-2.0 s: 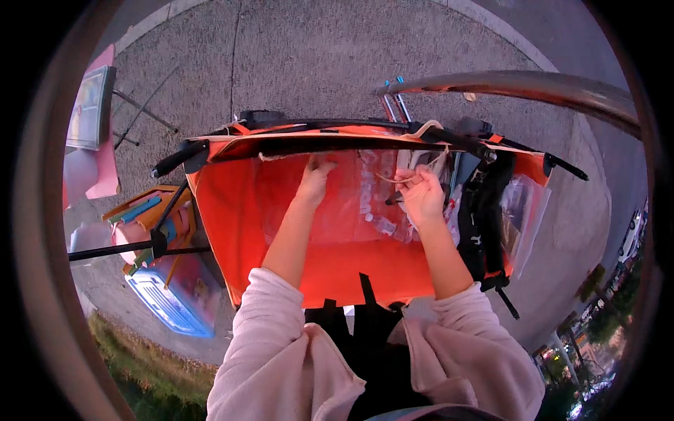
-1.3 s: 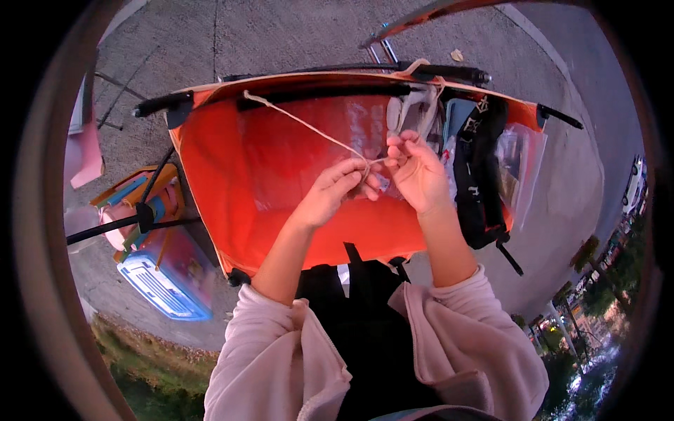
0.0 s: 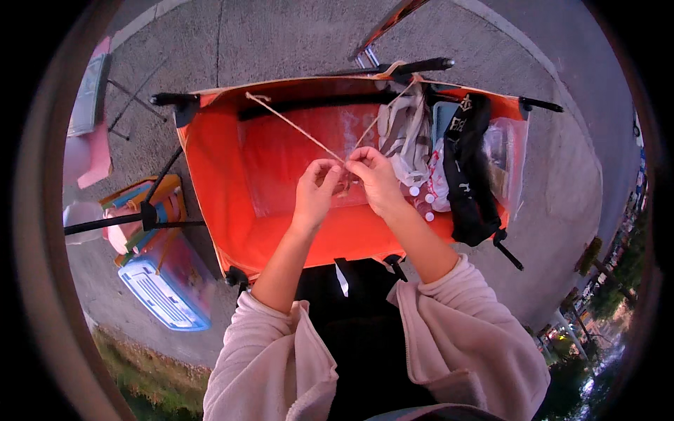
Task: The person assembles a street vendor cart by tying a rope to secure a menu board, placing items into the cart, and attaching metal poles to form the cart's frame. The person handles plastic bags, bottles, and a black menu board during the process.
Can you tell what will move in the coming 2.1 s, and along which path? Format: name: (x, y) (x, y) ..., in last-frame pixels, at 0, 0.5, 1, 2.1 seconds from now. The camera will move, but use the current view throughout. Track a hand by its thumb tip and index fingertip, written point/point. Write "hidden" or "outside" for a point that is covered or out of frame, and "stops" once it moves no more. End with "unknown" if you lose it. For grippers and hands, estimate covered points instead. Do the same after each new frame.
beige twine rope: (339, 159) (341, 139) (331, 106) (331, 106)
left hand: (336, 167)/(341, 167) (364, 175)/(364, 157) unknown
right hand: (348, 162)/(349, 159) (368, 188)/(373, 177) unknown

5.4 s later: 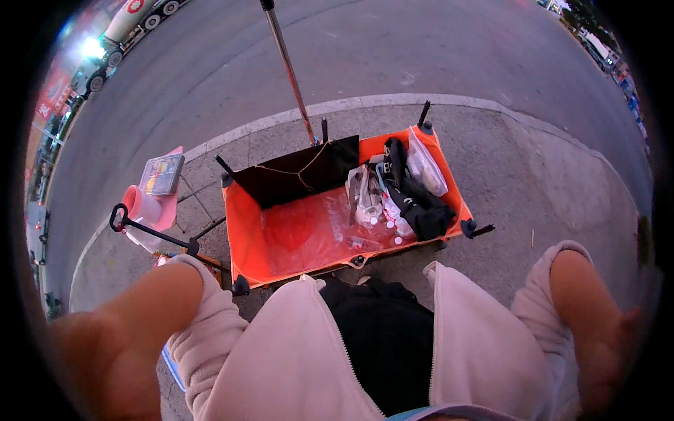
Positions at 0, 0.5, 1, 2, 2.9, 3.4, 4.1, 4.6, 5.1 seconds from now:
beige twine rope: (298, 174) (298, 174) (298, 174) (312, 160) (313, 163) (310, 161) (313, 157) (312, 160) (310, 163)

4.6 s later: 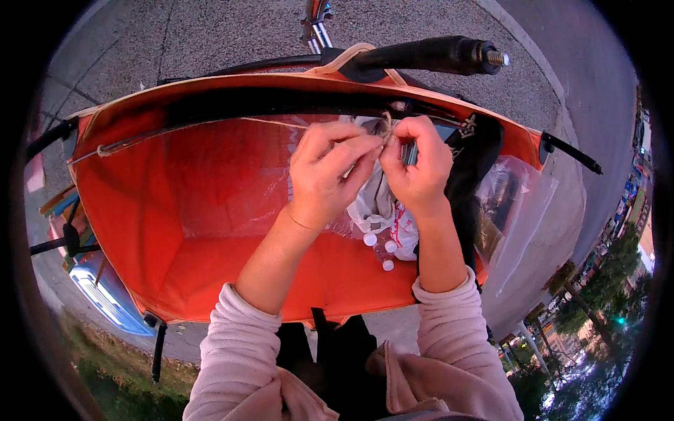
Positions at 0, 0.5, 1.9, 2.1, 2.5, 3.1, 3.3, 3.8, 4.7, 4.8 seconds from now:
beige twine rope: (284, 124) (275, 138) (273, 119) (272, 119) (272, 119) (275, 124) (274, 123) (273, 114) (254, 127) (247, 127)
left hand: (365, 145)/(371, 135) (379, 140)/(380, 127) (377, 132)/(380, 123) (374, 133)/(378, 125) (372, 136)/(379, 126) (381, 133)/(384, 123) (384, 130)/(387, 121) (382, 131)/(380, 125) (373, 146)/(377, 131) (343, 147)/(339, 131)
right hand: (387, 141)/(397, 132) (395, 141)/(402, 134) (398, 131)/(401, 121) (397, 136)/(401, 124) (397, 136)/(401, 125) (402, 137)/(407, 129) (400, 135)/(406, 129) (392, 130)/(400, 124) (389, 142)/(393, 130) (388, 139)/(394, 132)

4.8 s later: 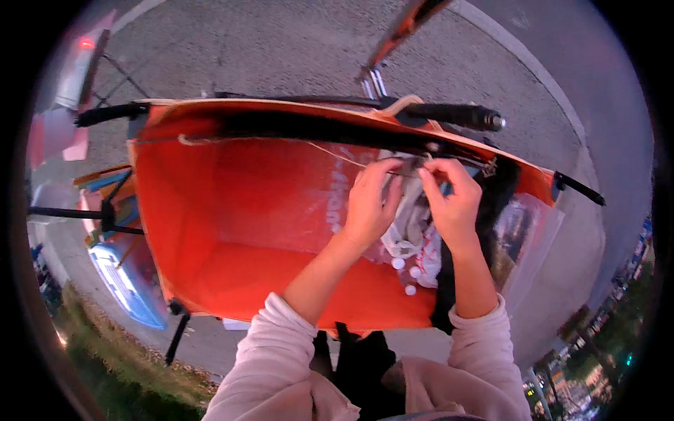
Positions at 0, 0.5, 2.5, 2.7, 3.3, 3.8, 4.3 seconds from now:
beige twine rope: (321, 148) (312, 145) (302, 248) (295, 238) (286, 225) (315, 197) (310, 201)
black menu board: (321, 128) (321, 128) (304, 162) (298, 163) (303, 156) (315, 151) (318, 152)
left hand: (391, 176)/(390, 163) (174, 139)/(175, 133) (191, 197)/(202, 196) (191, 195)/(200, 193) (193, 179)/(194, 182) (390, 207)/(391, 201) (417, 190)/(422, 202)
right hand: (427, 173)/(432, 168) (430, 166)/(435, 166) (429, 215)/(424, 220) (431, 212)/(428, 215) (432, 197)/(429, 201) (434, 195)/(422, 196) (423, 213)/(425, 206)

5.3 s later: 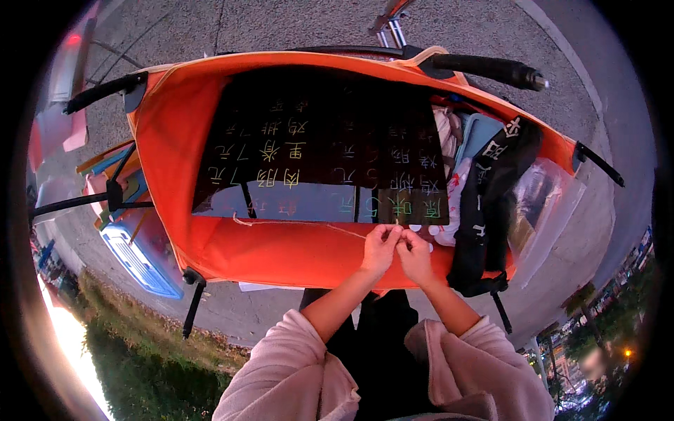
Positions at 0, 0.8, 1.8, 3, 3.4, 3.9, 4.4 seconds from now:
beige twine rope: (324, 225) (337, 214) (335, 202) (269, 14) (254, 25) outside (322, 44)
black menu board: (324, 147) (327, 144) (326, 136) (341, 69) (329, 64) (350, 67) (350, 67)
left hand: (398, 228)/(399, 229) (413, 221)/(411, 225) (422, 213)/(420, 211) (177, 3)/outside outside/(215, 3) (243, 11)/outside (389, 255)/(393, 234)
right hand: (400, 241)/(399, 236) (414, 236)/(412, 231) (425, 226)/(422, 222) (438, 215)/(434, 212) (426, 219)/(421, 217) (411, 228)/(410, 223) (484, 223)/(505, 216)

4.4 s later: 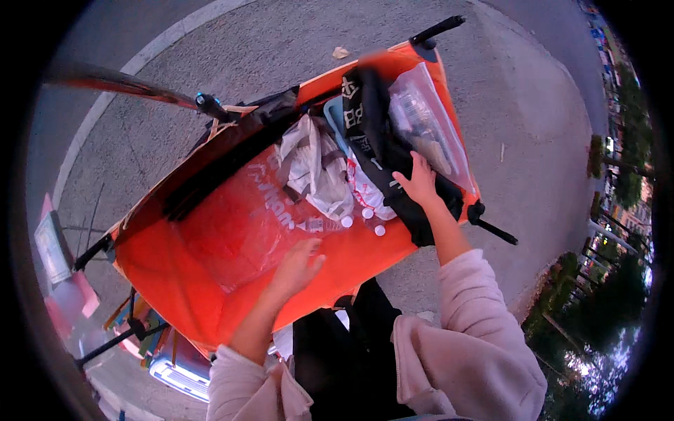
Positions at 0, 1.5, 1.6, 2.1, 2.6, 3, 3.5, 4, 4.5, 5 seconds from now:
white cloth tote bag: (314, 166) (301, 176) (299, 174) (297, 181) (299, 182) (305, 168) (305, 168) (305, 168) (305, 168) hidden
small translucent plastic bag with dark items: hidden hidden hidden hidden hidden (280, 270) outside outside outside outside
left hand: (320, 258)/(315, 240) (288, 204)/(276, 198) (285, 199)/(278, 195) (253, 218)/(260, 216) (257, 220)/(250, 219) (289, 288)/(263, 270) outside outside outside outside
right hand: (401, 174)/(412, 153) (323, 181)/(335, 161) (313, 186)/(311, 167) (281, 194)/(272, 180) (278, 193)/(275, 176) (309, 271)/(289, 249) outside outside outside outside

